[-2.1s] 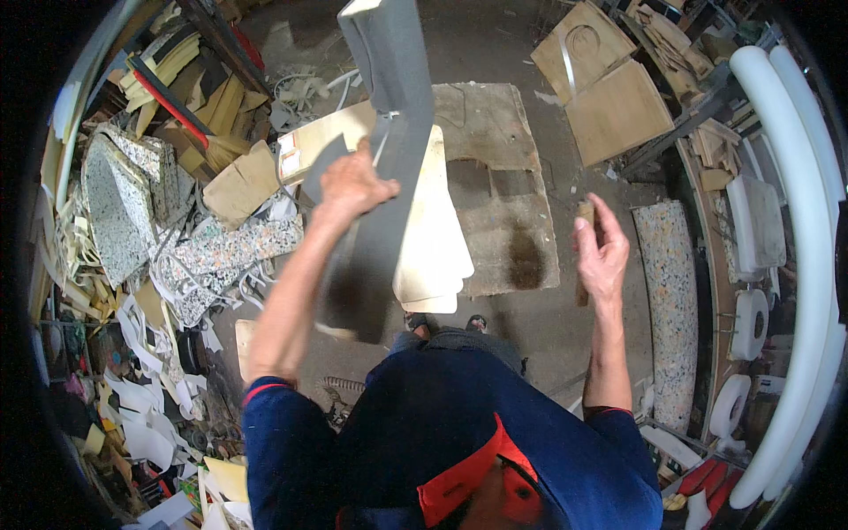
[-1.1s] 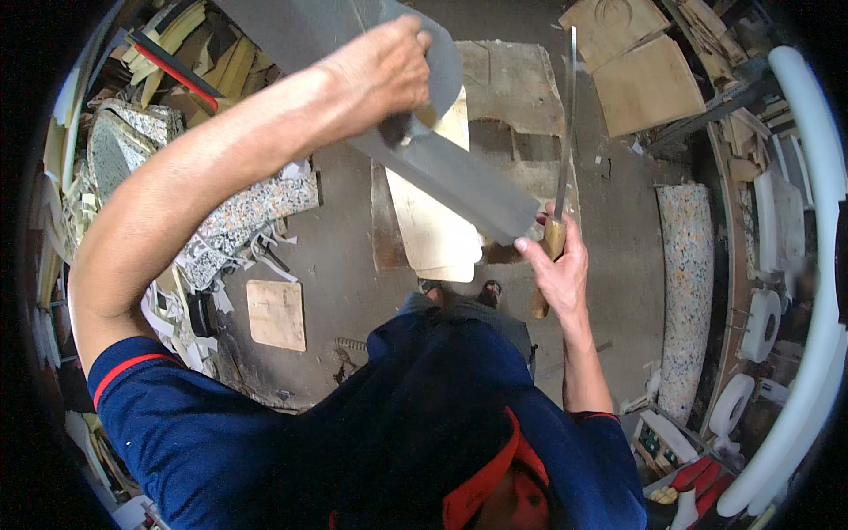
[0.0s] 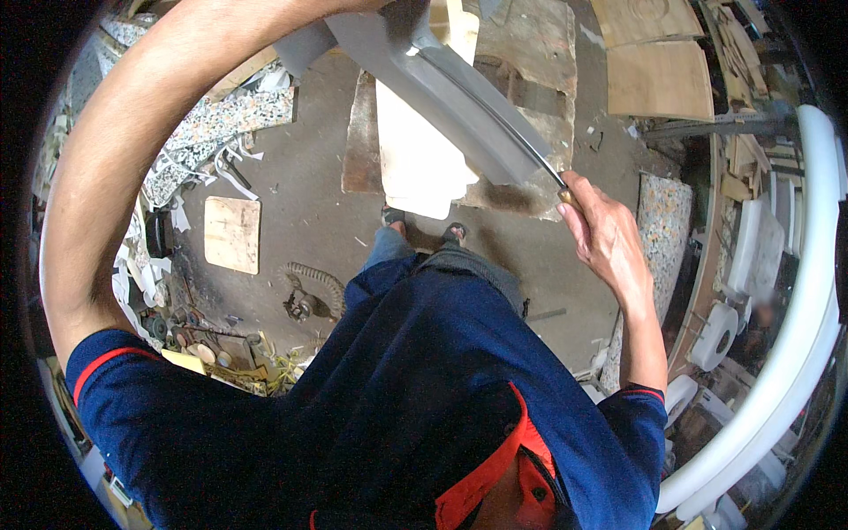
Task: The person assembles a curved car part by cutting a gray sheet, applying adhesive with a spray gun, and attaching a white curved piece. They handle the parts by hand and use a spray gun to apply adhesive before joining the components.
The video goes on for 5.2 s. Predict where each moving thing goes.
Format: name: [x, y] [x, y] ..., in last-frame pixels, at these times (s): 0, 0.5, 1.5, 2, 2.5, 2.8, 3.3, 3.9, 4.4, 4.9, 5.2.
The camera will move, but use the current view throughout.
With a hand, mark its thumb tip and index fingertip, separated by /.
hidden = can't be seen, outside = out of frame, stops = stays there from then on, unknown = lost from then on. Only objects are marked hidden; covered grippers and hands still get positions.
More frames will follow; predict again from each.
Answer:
L-shaped part covered in gray foam: [413, 73] [419, 77] [416, 77] [415, 79] [415, 79] [424, 80] [427, 80] [429, 73] [426, 67] [400, 60] [379, 60]
long knife with wooden handle: [537, 159] [539, 151] [530, 149] [528, 151] [525, 148] [528, 151] [543, 166] [565, 208] [628, 241] [511, 43] [484, 43]
thin gray foam sheet: [305, 46] [307, 47] [302, 51] [303, 52] [306, 48] [310, 48] [317, 45] [324, 42] [326, 42] outside outside
right hand: [565, 207]/[567, 179] [564, 202]/[566, 170] [558, 204]/[561, 172] [558, 205]/[559, 174] [555, 198]/[556, 170] [556, 201]/[556, 173] [567, 216]/[569, 189] [588, 260]/[590, 235] [623, 276]/[627, 255] [467, 69]/[485, 54] [457, 68]/[475, 62]

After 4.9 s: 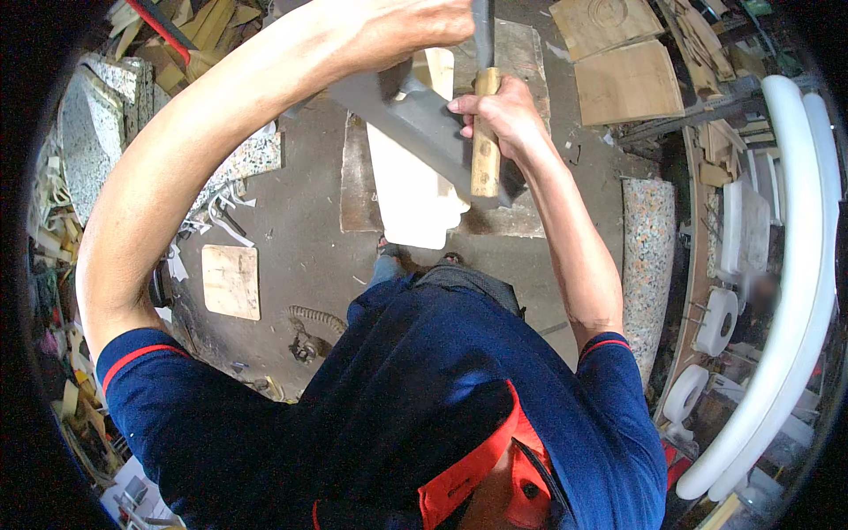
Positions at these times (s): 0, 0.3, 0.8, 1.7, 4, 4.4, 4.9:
L-shaped part covered in gray foam: [398, 109] [381, 111] [378, 109] [382, 53] [289, 64] [344, 24] [401, 70]
long knife with wooden handle: [488, 79] [463, 81] [501, 99] [679, 198] [524, 56] [490, 82] [640, 167]
thin gray foam sheet: [480, 26] [492, 44] [516, 41] [691, 115] [484, 129] [545, 197] [539, 178]
left hand: [430, 31]/[430, 21] [453, 32]/[445, 21] [458, 31]/[461, 18] [656, 43]/[678, 40] unknown
right hand: [451, 108]/[465, 92] [441, 108]/[457, 100] [472, 75]/[477, 74] [637, 200]/[649, 195] [497, 83]/[508, 78] [456, 114]/[470, 114] [609, 171]/[609, 171]

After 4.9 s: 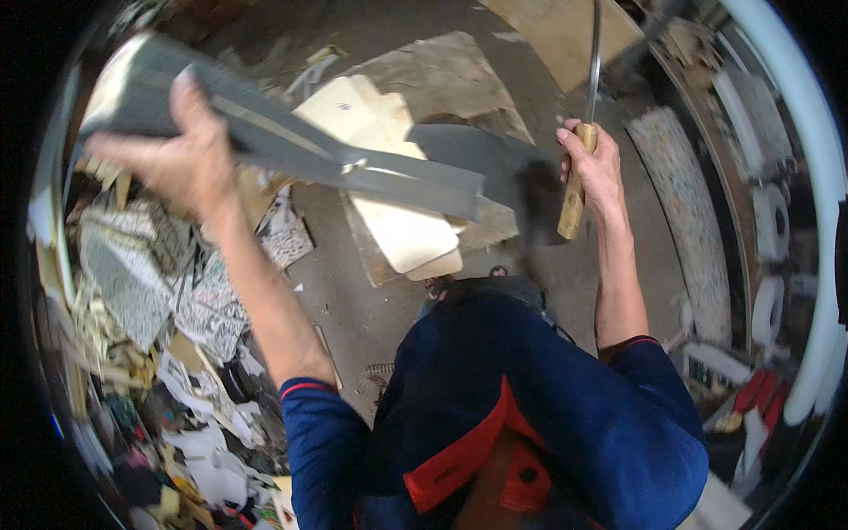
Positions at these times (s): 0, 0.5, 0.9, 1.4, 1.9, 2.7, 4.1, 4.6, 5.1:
L-shaped part covered in gray foam: [318, 156] [326, 163] [312, 163] [350, 129] [412, 134] [405, 130] stops
long knife with wooden handle: [590, 113] [550, 195] [509, 162] [612, 50] [550, 35] [538, 36] [501, 22] [486, 16] [492, 27]
thin gray foam sheet: [504, 172] [495, 168] [506, 170] [534, 215] [537, 192] stops
left hand: [196, 71]/[99, 143] [410, 217]/[424, 144] [398, 211]/[417, 168] [410, 175]/[398, 97] [418, 143]/[391, 88] [296, 57]/[288, 67] [320, 37]/[304, 53] [315, 28]/[300, 47] [303, 29]/[288, 50]
right hand: [561, 133]/[565, 132] [535, 214]/[537, 213] [500, 191]/[501, 192] [601, 118]/[563, 103] [543, 63]/[538, 62] [610, 93]/[573, 55] [588, 49]/[527, 11] [570, 29]/[520, 14] [581, 44]/[526, 17]

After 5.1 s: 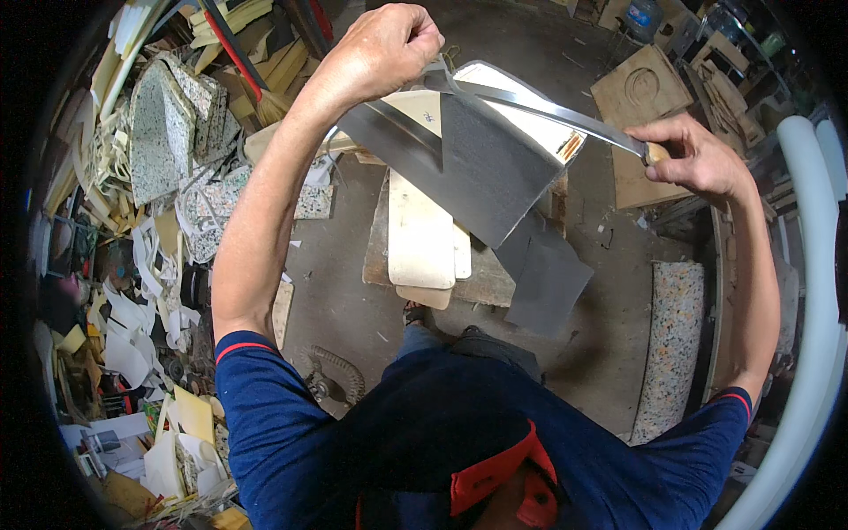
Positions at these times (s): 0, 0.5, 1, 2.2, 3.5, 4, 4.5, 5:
long knife with wooden handle: [583, 123] [604, 149] [584, 132] [613, 160] [637, 195] [685, 223] [639, 273] [560, 305]
left hand: [437, 38]/[416, 46] [428, 22]/[405, 26] [448, 118]/[444, 96] [478, 111]/[490, 104] [461, 58]/[462, 46] [346, 95]/[344, 83] [523, 102]/[524, 66] [469, 200]/[461, 158]
right hand: [645, 173]/[615, 128] [670, 210]/[643, 168] [650, 191]/[624, 150] [665, 210]/[636, 160] [696, 271]/[682, 217] [680, 298]/[687, 261] [610, 281]/[622, 285] [568, 284]/[575, 290]

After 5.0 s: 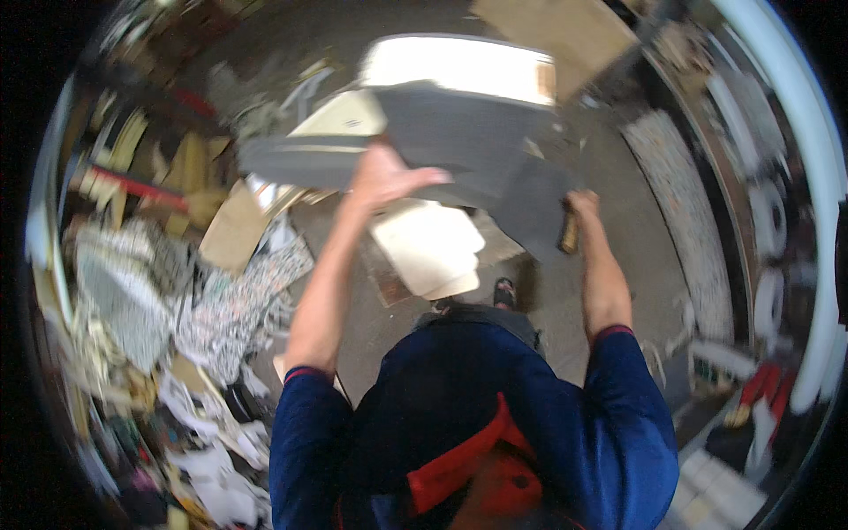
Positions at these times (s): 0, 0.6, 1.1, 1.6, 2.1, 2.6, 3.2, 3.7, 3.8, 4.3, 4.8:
L-shaped part covered in gray foam: [424, 146] [458, 146] [299, 112] [347, 136] [357, 153] [357, 167] stops
long knife with wooden handle: [571, 219] [594, 207] [792, 266] [745, 394] [621, 512] [535, 508] [400, 517] [388, 517] [384, 515] [321, 503] [301, 513]
thin gray foam sheet: [537, 205] [559, 200] [739, 167] [767, 307] [633, 381] [565, 434] [495, 498] [437, 450] [429, 450] [380, 464] [359, 494]
left hand: [448, 179]/[411, 143] [459, 178]/[425, 117] unknown
right hand: [567, 197]/[575, 198] [587, 194]/[596, 193] [787, 242]/[785, 250] [771, 376]/[772, 387] [641, 494]/[656, 503] [559, 500]/[566, 504] outside [398, 510]/[403, 519] [393, 507]/[399, 515] [333, 500]/[334, 504] [312, 507]/[308, 507]

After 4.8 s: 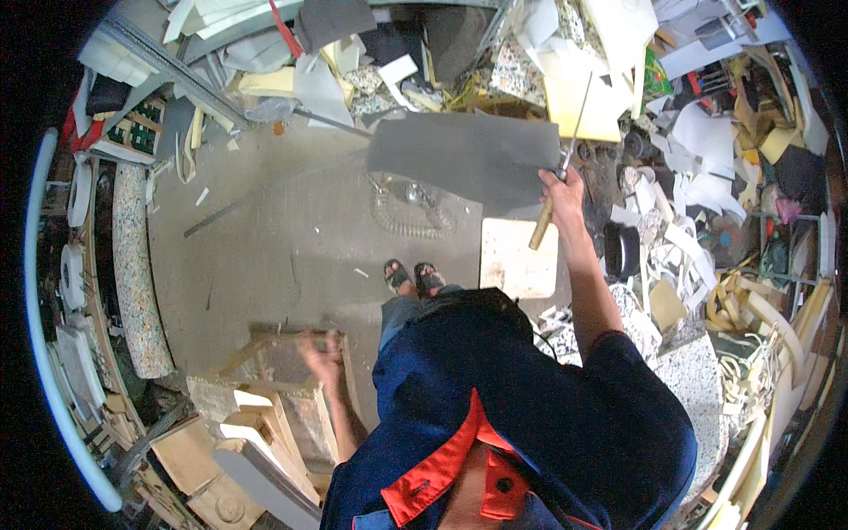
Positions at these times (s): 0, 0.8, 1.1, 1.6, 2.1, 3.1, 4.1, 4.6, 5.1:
L-shaped part covered in gray foam: [265, 488] [265, 488] [265, 488] [265, 488] [265, 488] [265, 488] [265, 488] outside [278, 525]
long knife with wooden handle: [566, 162] [622, 106] [621, 90] [544, 158] [528, 150] hidden hidden hidden hidden
thin gray foam sheet: [466, 156] [553, 79] [560, 71] [568, 86] [568, 86] hidden hidden hidden hidden
metal spray gun with coiled hose: [419, 195] [419, 195] [419, 195] [419, 195] [419, 195] [424, 191] [298, 286] [266, 336] [248, 341]
left hand: [327, 336]/[303, 334] [306, 327]/[304, 332] [387, 328]/[385, 335] [434, 291]/[435, 301] [482, 278]/[455, 290] [480, 278]/[459, 294] [383, 486]/[363, 518] outside outside
right hand: [540, 169]/[549, 169] [612, 97]/[617, 101] [622, 68]/[628, 81] [552, 176]/[554, 164] [523, 153]/[527, 154] [439, 204]/[439, 195] [309, 286]/[302, 284] [267, 334]/[268, 328] [241, 342]/[245, 335]

